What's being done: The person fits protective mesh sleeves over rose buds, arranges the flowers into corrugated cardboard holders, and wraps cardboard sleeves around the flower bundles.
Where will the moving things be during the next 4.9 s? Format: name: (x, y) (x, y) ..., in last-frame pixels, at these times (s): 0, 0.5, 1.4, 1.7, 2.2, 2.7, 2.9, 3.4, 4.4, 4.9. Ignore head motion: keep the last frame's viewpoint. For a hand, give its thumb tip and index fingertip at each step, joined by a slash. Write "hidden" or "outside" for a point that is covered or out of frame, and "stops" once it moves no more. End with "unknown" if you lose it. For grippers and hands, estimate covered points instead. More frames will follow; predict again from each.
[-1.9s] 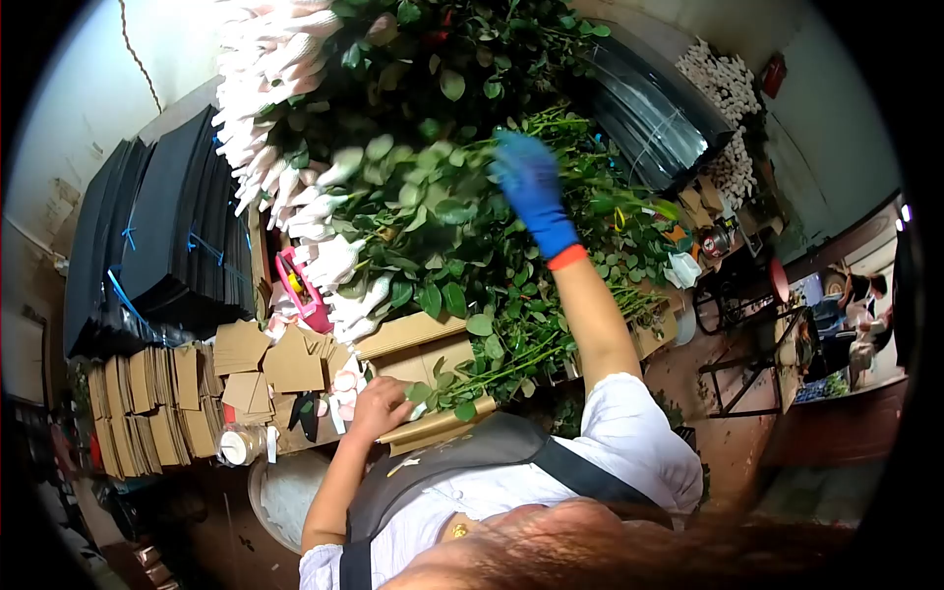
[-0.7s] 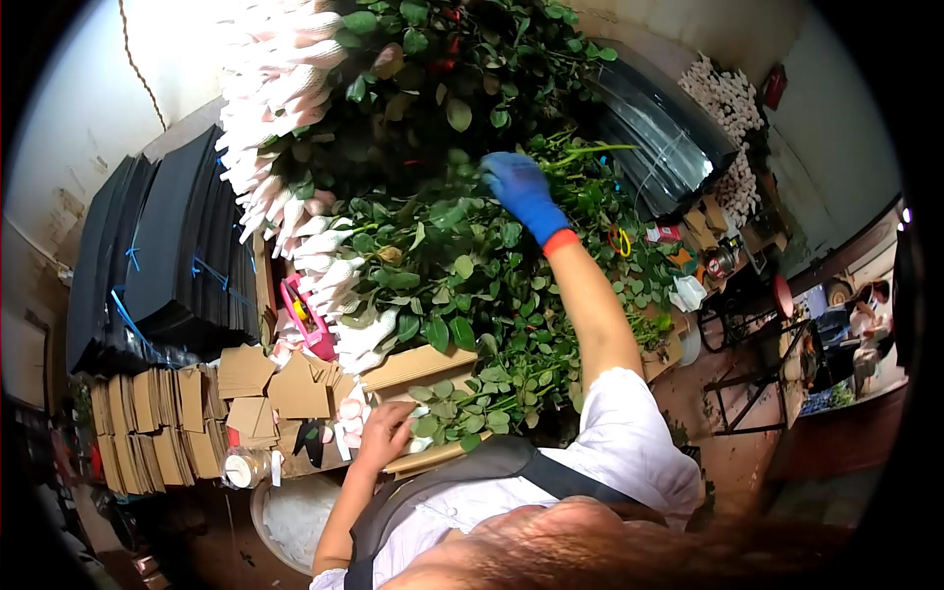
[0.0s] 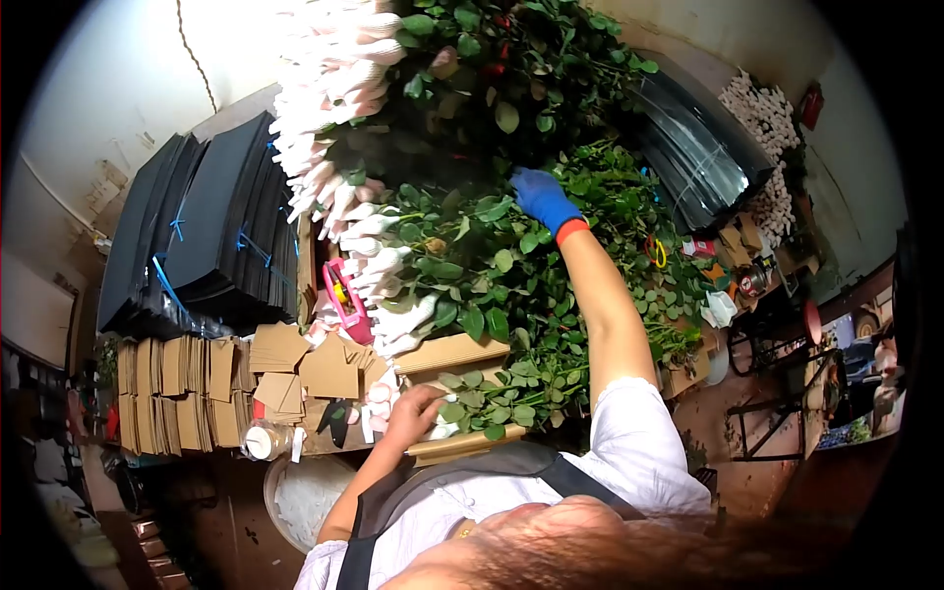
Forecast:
leafy rose stem with white mesh sleeve: (494, 206) (505, 261) hidden hidden hidden hidden hidden hidden hidden hidden
leafy pink rose stem: hidden hidden hidden hidden hidden hidden hidden hidden (426, 133) (448, 173)
left hand: (442, 403)/(440, 398) (443, 400)/(440, 392) (444, 403)/(434, 378) stops
right hand: (517, 191)/(511, 182) (617, 258)/(610, 246) (457, 118)/(470, 71) (435, 27)/outside (436, 49)/(440, 10) (460, 53)/(447, 7) (463, 55)/(450, 11) (423, 145)/(410, 109) (432, 127)/(434, 101) (470, 167)/(467, 150)

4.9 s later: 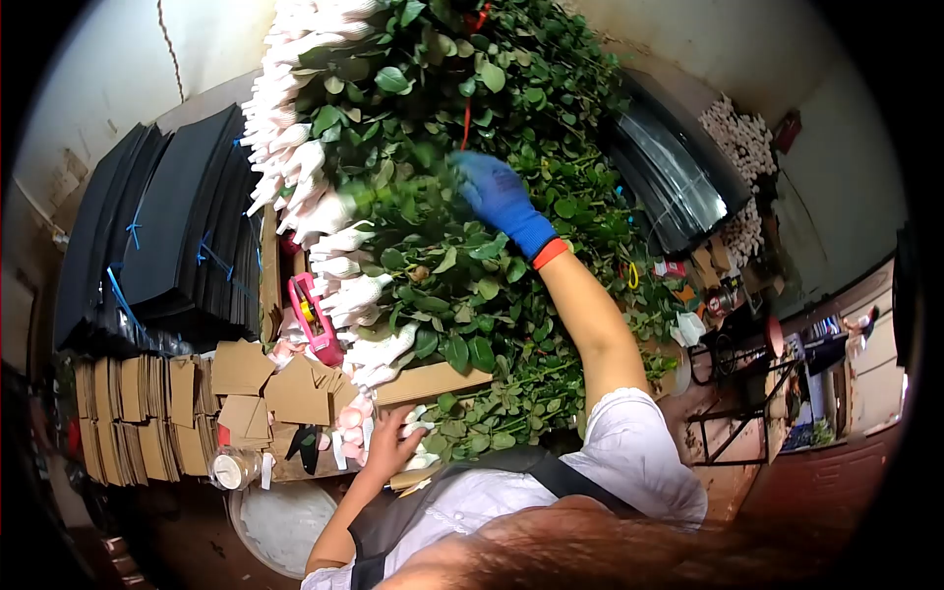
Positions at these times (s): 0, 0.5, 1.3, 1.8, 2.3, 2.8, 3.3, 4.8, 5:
leafy pink rose stem: (435, 192) (453, 256) (506, 397) (491, 401) (476, 397) (475, 395) (471, 395) (458, 406) (458, 406)
white mesh bud sleeves: hidden hidden (416, 432) (416, 432) (410, 426) (349, 425) (372, 417) (396, 454) (395, 450)
left hand: (423, 432)/(411, 407) (415, 418)/(411, 407) (414, 419)/(402, 400) (417, 420)/(406, 400) (400, 415)/(400, 409) (343, 428)/(342, 425) (360, 420)/(366, 423) (406, 468)/(396, 464) (404, 453)/(403, 459)
right hand: (460, 187)/(457, 168) (479, 238)/(459, 234) (520, 385)/(515, 380) (495, 411)/(495, 396) (441, 411)/(446, 395) (441, 408)/(450, 398) (438, 408)/(446, 393) (434, 464)/(437, 452) (438, 459)/(445, 450)

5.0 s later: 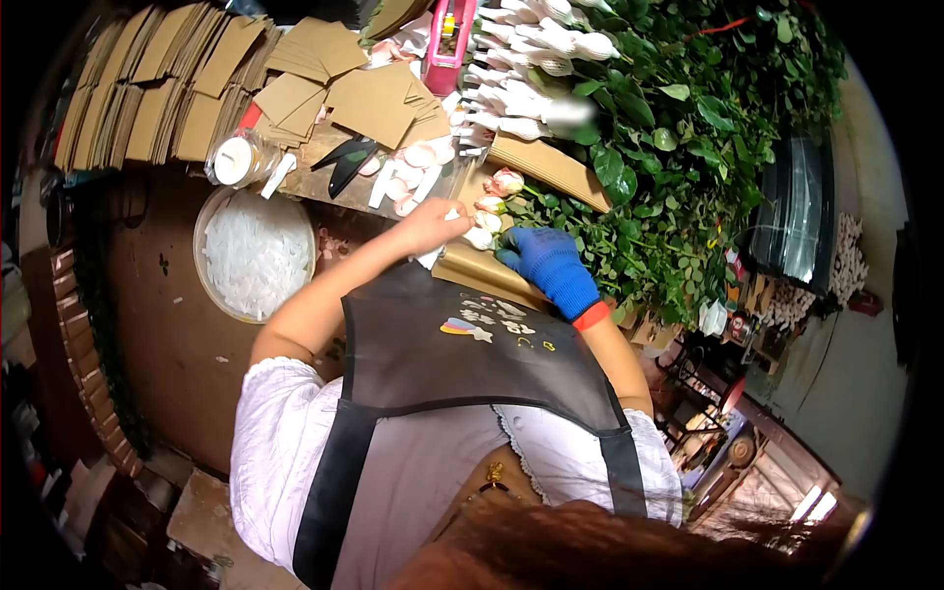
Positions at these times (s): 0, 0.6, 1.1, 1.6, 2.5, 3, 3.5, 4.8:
white mesh bud sleeves: (453, 217) (232, 263) hidden hidden hidden hidden hidden hidden
brown cardboard divider sheet: hidden hidden hidden hidden hidden hidden (510, 293) (546, 229)
left hand: (472, 225)/(462, 231) (308, 226)/(294, 209) (478, 251)/(482, 187) (484, 232)/(482, 190) (493, 207)/(484, 177) (492, 200)/(479, 184) (495, 199)/(482, 180) (512, 227)/(540, 201)
right hand: (502, 254)/(511, 248) (503, 251)/(517, 245) (507, 243)/(513, 233) (511, 228)/(515, 217) (506, 207)/(518, 203) (512, 202)/(513, 184) (543, 324)/(546, 320) (432, 209)/(431, 185)

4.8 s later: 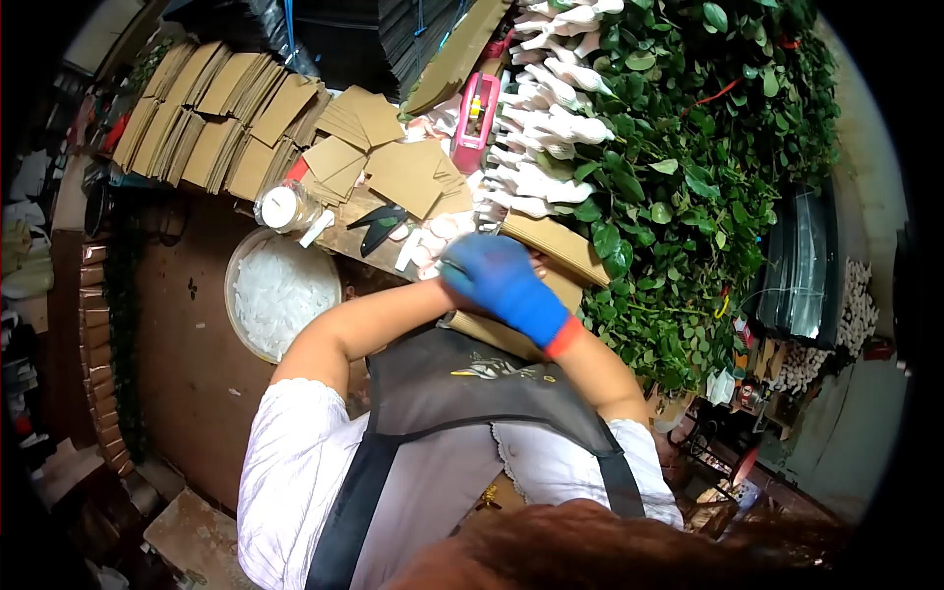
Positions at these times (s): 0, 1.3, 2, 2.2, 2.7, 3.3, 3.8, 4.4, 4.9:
brown cardboard divider sheet: (538, 292) (579, 324) (694, 366) stops
leafy rose stem with white mesh sleeve: hidden hidden (614, 219) (645, 202) (682, 145) (606, 263) (560, 341) stops
leafy rose stem with white mesh sleeve: hidden hidden hidden hidden hidden hidden hidden (622, 267) (653, 249)
left hand: (520, 296)/(545, 273) (508, 302)/(515, 295) (513, 298)/(519, 293) (512, 297)/(517, 293) (514, 296)/(520, 291) (505, 316)/(515, 266) (501, 312)/(513, 290) (504, 324)/(509, 307) (500, 324)/(505, 308)
right hand: (448, 273)/(448, 252) (524, 299)/(534, 302) (644, 253)/(649, 241) (689, 234)/(688, 222) (724, 179)/(728, 151) (675, 313)/(667, 296) (679, 282)/(694, 260) (648, 297)/(655, 275) (684, 279)/(679, 264)

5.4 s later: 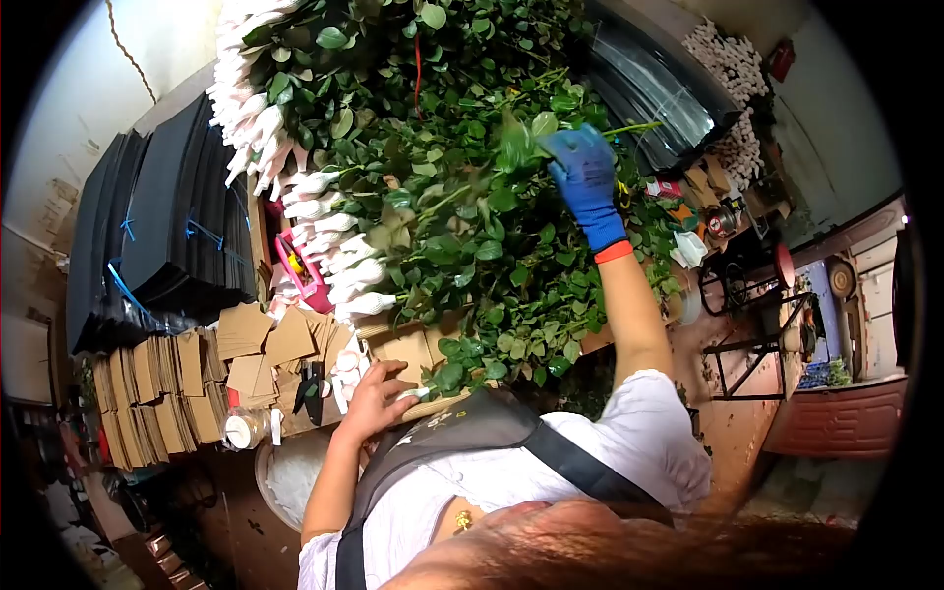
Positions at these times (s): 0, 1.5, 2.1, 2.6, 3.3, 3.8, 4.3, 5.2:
leafy rose stem with white mesh sleeve: (479, 184) (502, 344) (492, 348) stops
leafy rose stem with white mesh sleeve: hidden hidden hidden hidden (417, 145) (434, 5) hidden hidden
left hand: (414, 402)/(410, 389) (414, 400)/(410, 372) stops
right hand: (554, 157)/(544, 137) (526, 349)/(532, 338) (499, 250)/(484, 214) (446, 222)/(444, 214) (447, 145)/(433, 133) (475, 38)/(464, 17) (468, 192)/(442, 172) (444, 144)/(436, 142)

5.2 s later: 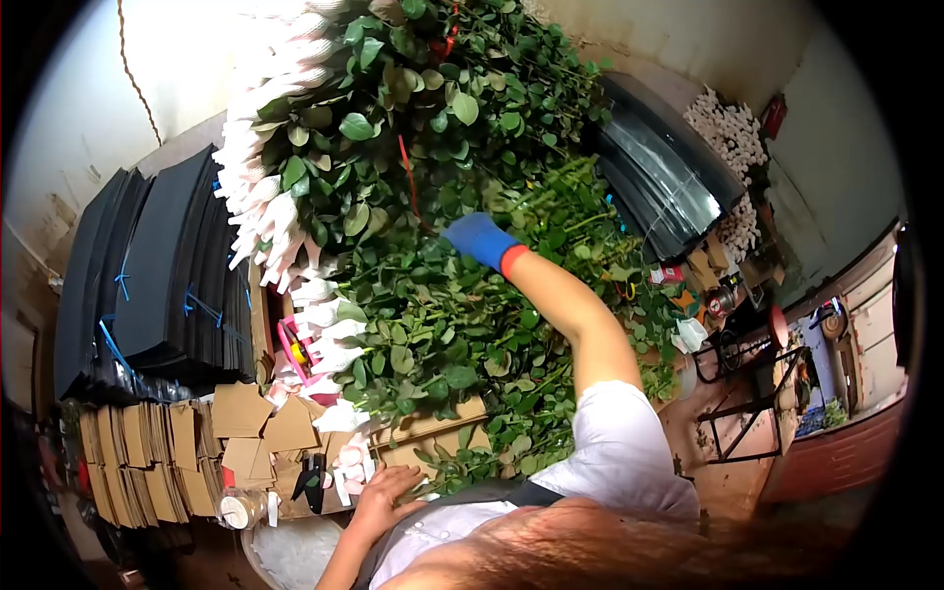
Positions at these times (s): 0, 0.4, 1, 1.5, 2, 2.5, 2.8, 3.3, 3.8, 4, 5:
bunch of sleeved roses: (435, 254) (442, 205) (461, 303) (451, 315) stops
pair of leafy roses with white mesh sleeves: hidden hidden hidden (468, 249) (473, 237) (431, 381) (483, 444) (484, 461) (494, 443) (498, 441) (494, 433)
left hand: (425, 506)/(423, 478) (424, 506)/(419, 479) (424, 507)/(419, 480) (420, 496)/(420, 479) (419, 489)/(416, 481) (416, 487)/(412, 482) (415, 484)/(391, 451) (411, 484)/(408, 462) (408, 472)/(388, 442) (411, 473)/(398, 448) (408, 473)/(399, 445)
right hand: (459, 241)/(451, 238) (492, 181)/(464, 174) (524, 319)/(508, 295) (507, 241)/(501, 214) (520, 221)/(506, 195) (529, 352)/(495, 336) (543, 422)/(515, 407) (540, 436)/(513, 417) (552, 419)/(531, 403) (543, 420)/(523, 406) (538, 415)/(522, 405)

